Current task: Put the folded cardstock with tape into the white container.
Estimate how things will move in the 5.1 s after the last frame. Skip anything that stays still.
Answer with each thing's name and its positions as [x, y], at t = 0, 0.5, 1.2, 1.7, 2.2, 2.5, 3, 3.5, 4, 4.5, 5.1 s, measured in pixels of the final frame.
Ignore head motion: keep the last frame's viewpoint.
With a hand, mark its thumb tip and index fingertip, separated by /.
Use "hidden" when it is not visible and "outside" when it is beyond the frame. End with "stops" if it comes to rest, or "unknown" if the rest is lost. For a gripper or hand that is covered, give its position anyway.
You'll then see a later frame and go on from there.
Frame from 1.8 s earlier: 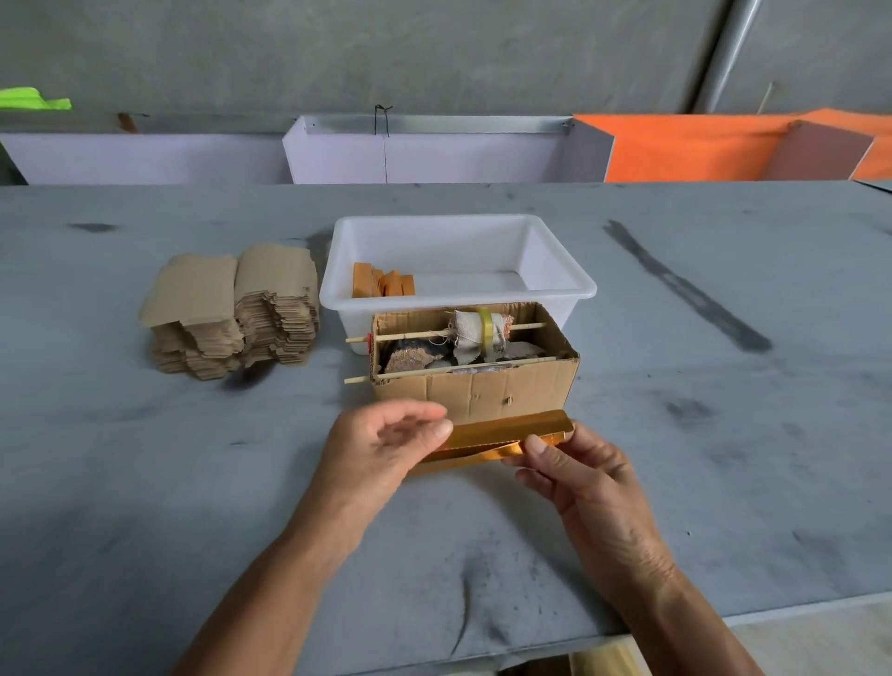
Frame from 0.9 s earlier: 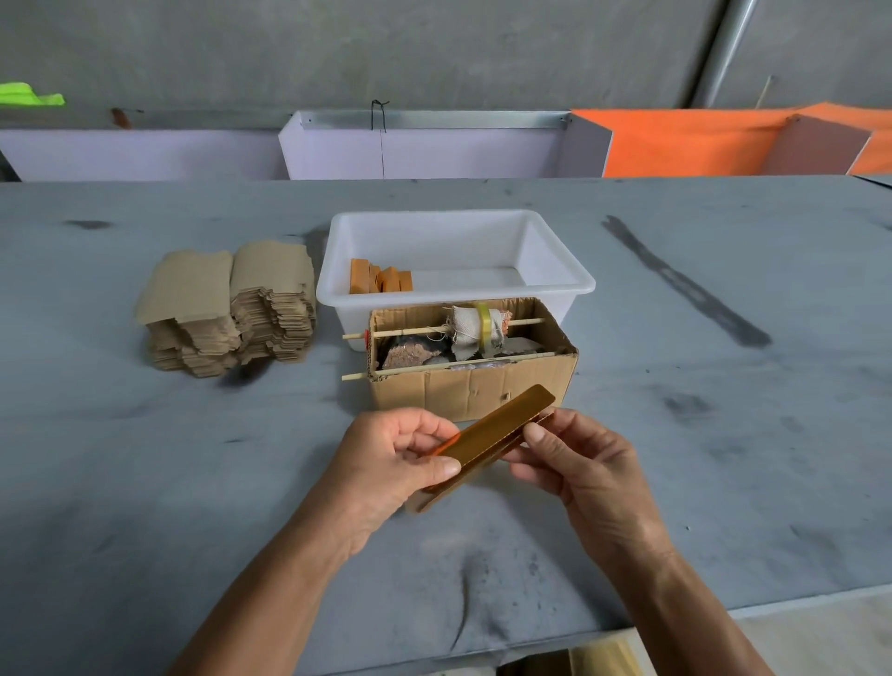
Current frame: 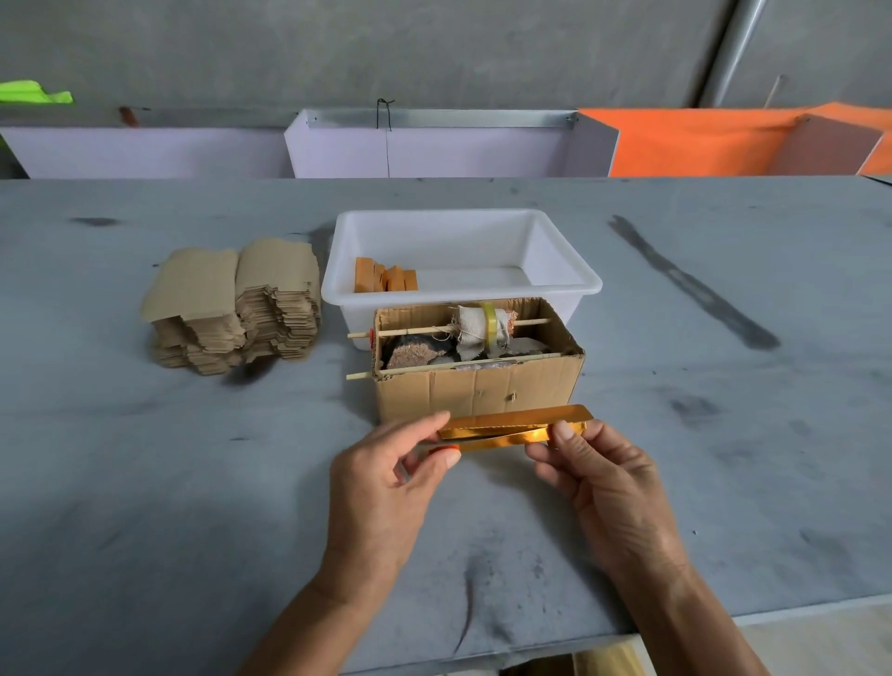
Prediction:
gold foil cardstock sleeve: [507, 426] [505, 426] [501, 424] [495, 427] [493, 425] [486, 425] [476, 428] [474, 428] [462, 429] [459, 430] [475, 424]
left hand: [456, 452]/[455, 408] [446, 441]/[444, 430] [441, 434]/[409, 409] [441, 433]/[409, 402] [456, 427]/[415, 406] [476, 429]/[460, 427] [465, 432]/[448, 423] [461, 433]/[446, 428] [456, 404]/[434, 402] [475, 408]/[452, 404] [432, 410]/[426, 427]
right hand: [557, 434]/[552, 436] [550, 436]/[546, 437] [550, 427]/[535, 426] [532, 432]/[544, 445] [533, 426]/[555, 410] [524, 425]/[551, 408] [498, 437]/[527, 429] [490, 440]/[504, 427] [481, 442]/[493, 428] [477, 442]/[488, 426] [492, 435]/[506, 427]

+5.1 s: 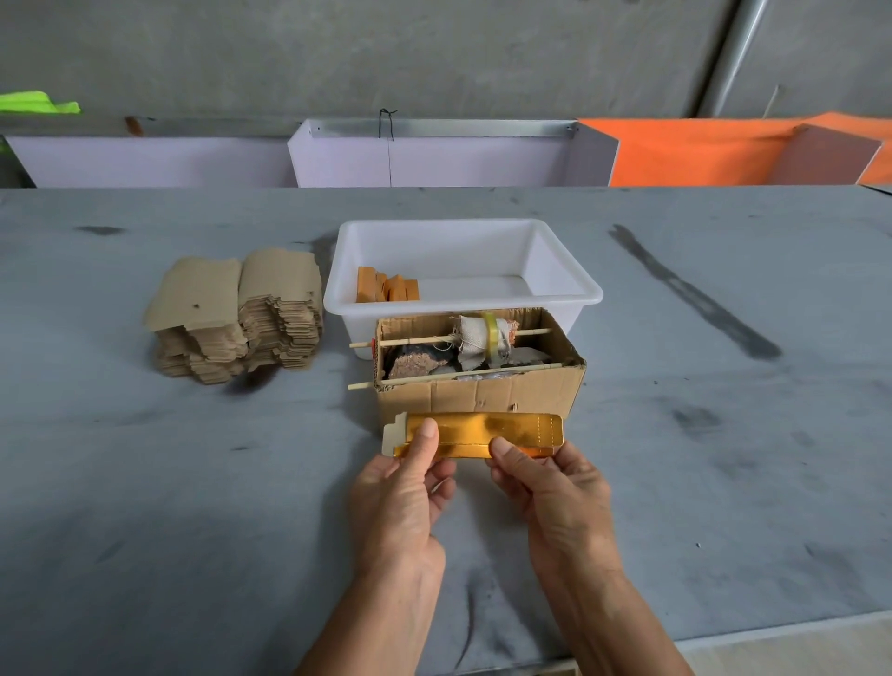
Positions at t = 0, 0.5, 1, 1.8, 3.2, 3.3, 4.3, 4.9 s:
gold foil cardstock sleeve: [477, 435] [481, 433] [498, 437] [505, 441] [502, 440] [503, 436] [477, 439] [452, 434]
left hand: [434, 421]/[428, 438] [450, 448]/[440, 448] [454, 451]/[409, 391] [465, 464]/[458, 427] [460, 459]/[452, 426] [477, 465]/[464, 440] [471, 451]/[466, 453] [445, 445]/[436, 437]
right hand: [493, 447]/[507, 438] [497, 451]/[507, 440] [509, 450]/[521, 442] [524, 451]/[531, 440] [513, 450]/[517, 446] [514, 447]/[521, 443] [486, 449]/[497, 453] [563, 393]/[560, 389]

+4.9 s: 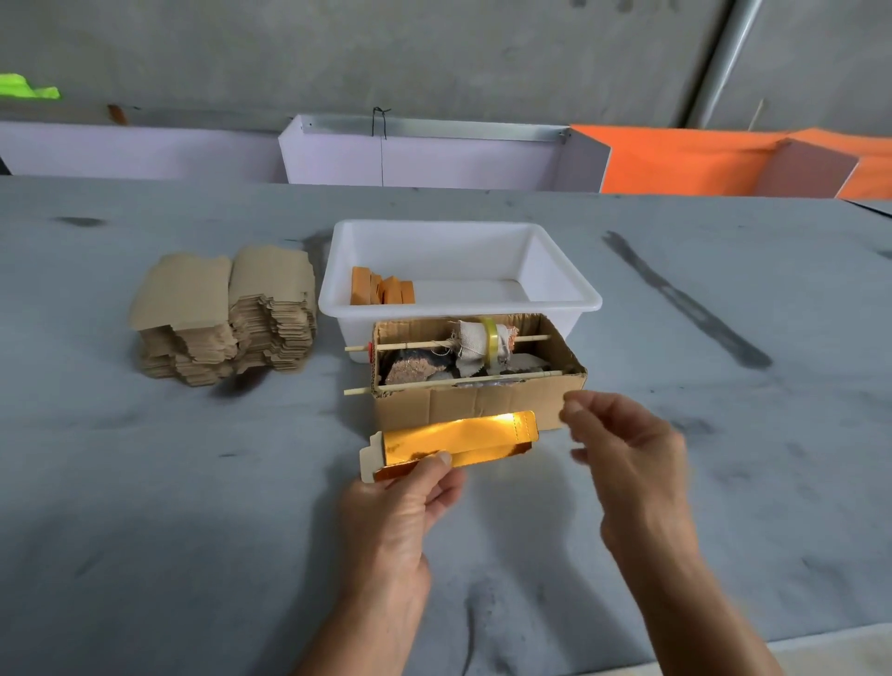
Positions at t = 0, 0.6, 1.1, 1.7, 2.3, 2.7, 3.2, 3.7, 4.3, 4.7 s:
gold foil cardstock sleeve: [452, 443] [459, 448] [461, 449] [461, 449] [461, 450] [462, 450] [477, 412] stops
left hand: [444, 454]/[435, 446] [449, 461]/[442, 458] [450, 461]/[443, 456] [450, 460]/[444, 462] [453, 460]/[445, 463] [453, 460]/[444, 457] [475, 420]/[463, 414] stops
right hand: [565, 403]/[563, 399] [497, 366]/[520, 358] [493, 377]/[509, 362] [493, 372]/[503, 357] [511, 374]/[512, 360] [514, 374]/[516, 363] [521, 370]/[523, 359] [504, 371]/[508, 369] [490, 370]/[504, 368] [506, 373]/[519, 379]

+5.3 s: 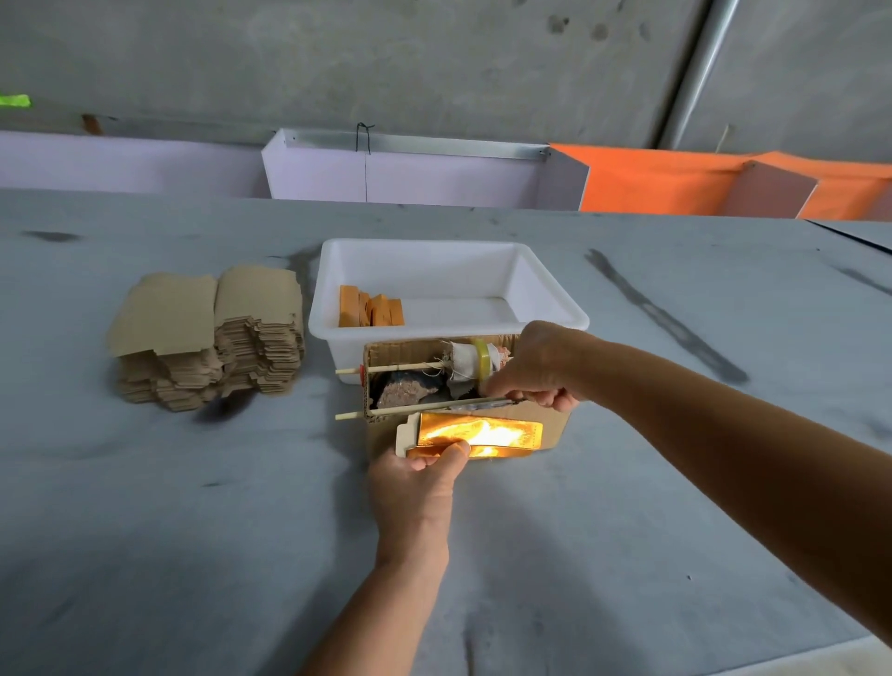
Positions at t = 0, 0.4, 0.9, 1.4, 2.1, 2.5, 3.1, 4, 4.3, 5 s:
gold foil cardstock sleeve: [471, 435] [471, 436] [472, 437] [472, 438] [472, 438] [470, 437] [463, 438] [475, 462] [472, 468] [465, 462]
left hand: [474, 441]/[454, 445] [467, 443]/[447, 450] [466, 443]/[454, 453] [467, 442]/[452, 452] [468, 442]/[454, 448] [468, 442]/[447, 457] [465, 447]/[451, 448] [469, 481]/[462, 472] [470, 487]/[463, 479] [465, 477]/[457, 474]
right hand: [490, 395]/[512, 384] [504, 407]/[511, 391] [510, 398]/[523, 387] [496, 393]/[504, 392] [504, 410]/[504, 421] [500, 423]/[500, 438] [500, 424]/[500, 460] [480, 480]/[492, 528] [475, 491]/[492, 531] [470, 488]/[474, 513]

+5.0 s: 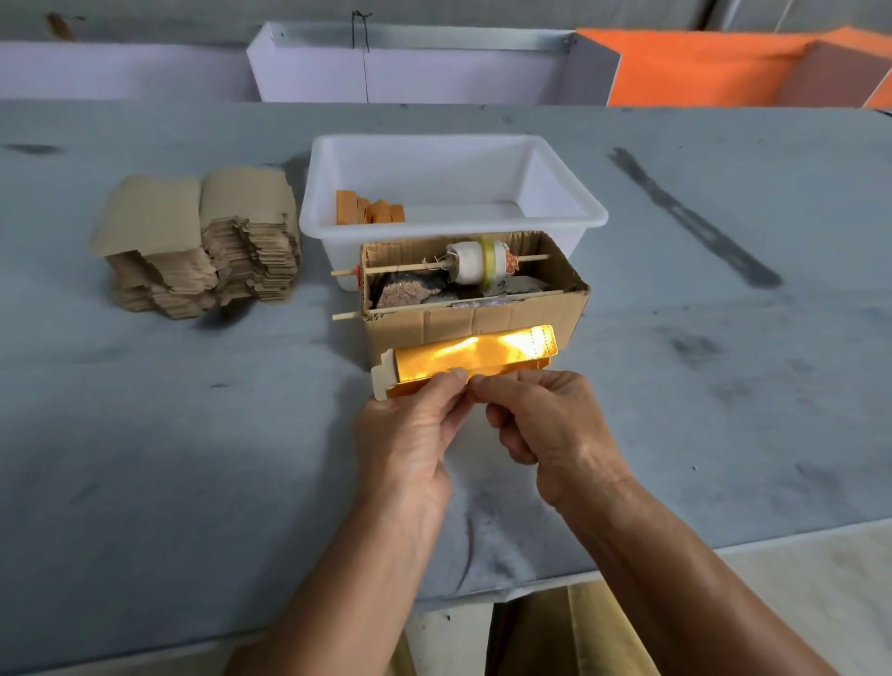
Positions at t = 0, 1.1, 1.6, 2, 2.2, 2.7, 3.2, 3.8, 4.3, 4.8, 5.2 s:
gold foil cardstock sleeve: [467, 358] [459, 369] [467, 348] [485, 362] [480, 373] [476, 372] [486, 373] [492, 370] [512, 354] [496, 364] [504, 378]
left hand: [466, 374]/[459, 370] [472, 369]/[463, 370] [474, 350]/[458, 353] [477, 367]/[462, 360] [486, 375]/[457, 365] [484, 373]/[459, 366] [470, 367]/[452, 365] [428, 363]/[428, 366] [448, 383]/[427, 326] [427, 380]/[415, 325] [465, 410]/[439, 327]
right hand: [471, 384]/[475, 406] [463, 393]/[490, 414] [471, 379]/[475, 399] [476, 395]/[472, 383] [473, 393]/[475, 385] [481, 387]/[479, 407] [486, 379]/[497, 406] [541, 357]/[541, 392] [570, 348]/[554, 376] [545, 401]/[567, 318] [532, 414]/[537, 350]

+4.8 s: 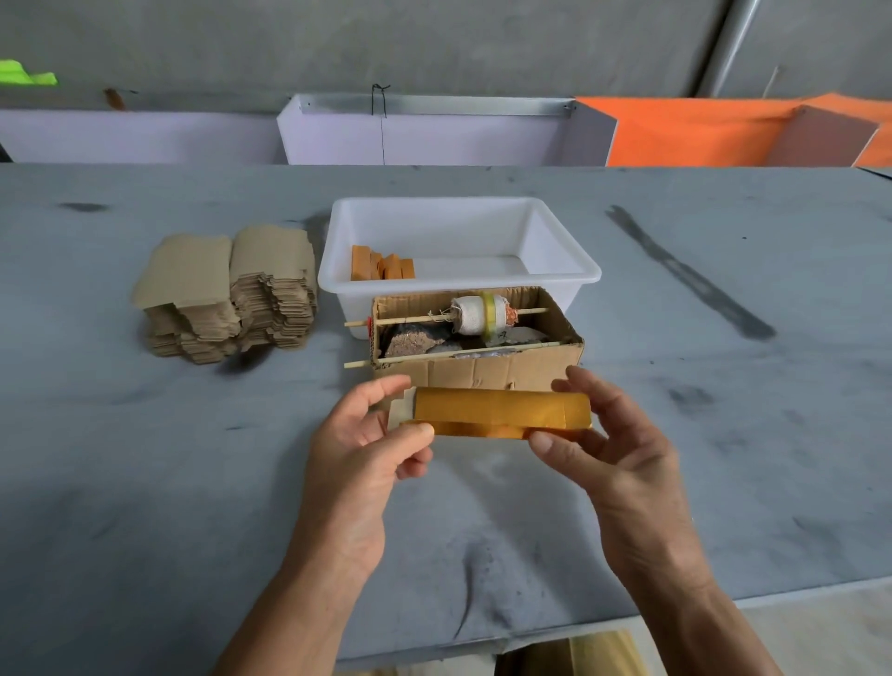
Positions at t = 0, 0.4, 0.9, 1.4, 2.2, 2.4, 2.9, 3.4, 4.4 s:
gold foil cardstock sleeve: [493, 413] [500, 427] [500, 431] [505, 427] [499, 408] [501, 414] [498, 409] [479, 347] [413, 222]
left hand: [430, 426]/[419, 375] [463, 457]/[441, 378] [468, 459]/[456, 414] [466, 439]/[462, 412] [453, 443]/[445, 397] [462, 449]/[454, 391] [457, 430]/[444, 392] [412, 353]/[400, 329] [370, 255]/[350, 235]
right hand: [537, 450]/[559, 371] [525, 462]/[531, 401] [539, 461]/[537, 404] [546, 460]/[542, 418] [565, 420]/[566, 363] [546, 424]/[551, 376] [537, 412]/[538, 383] [520, 349]/[511, 345] [406, 219]/[416, 218]

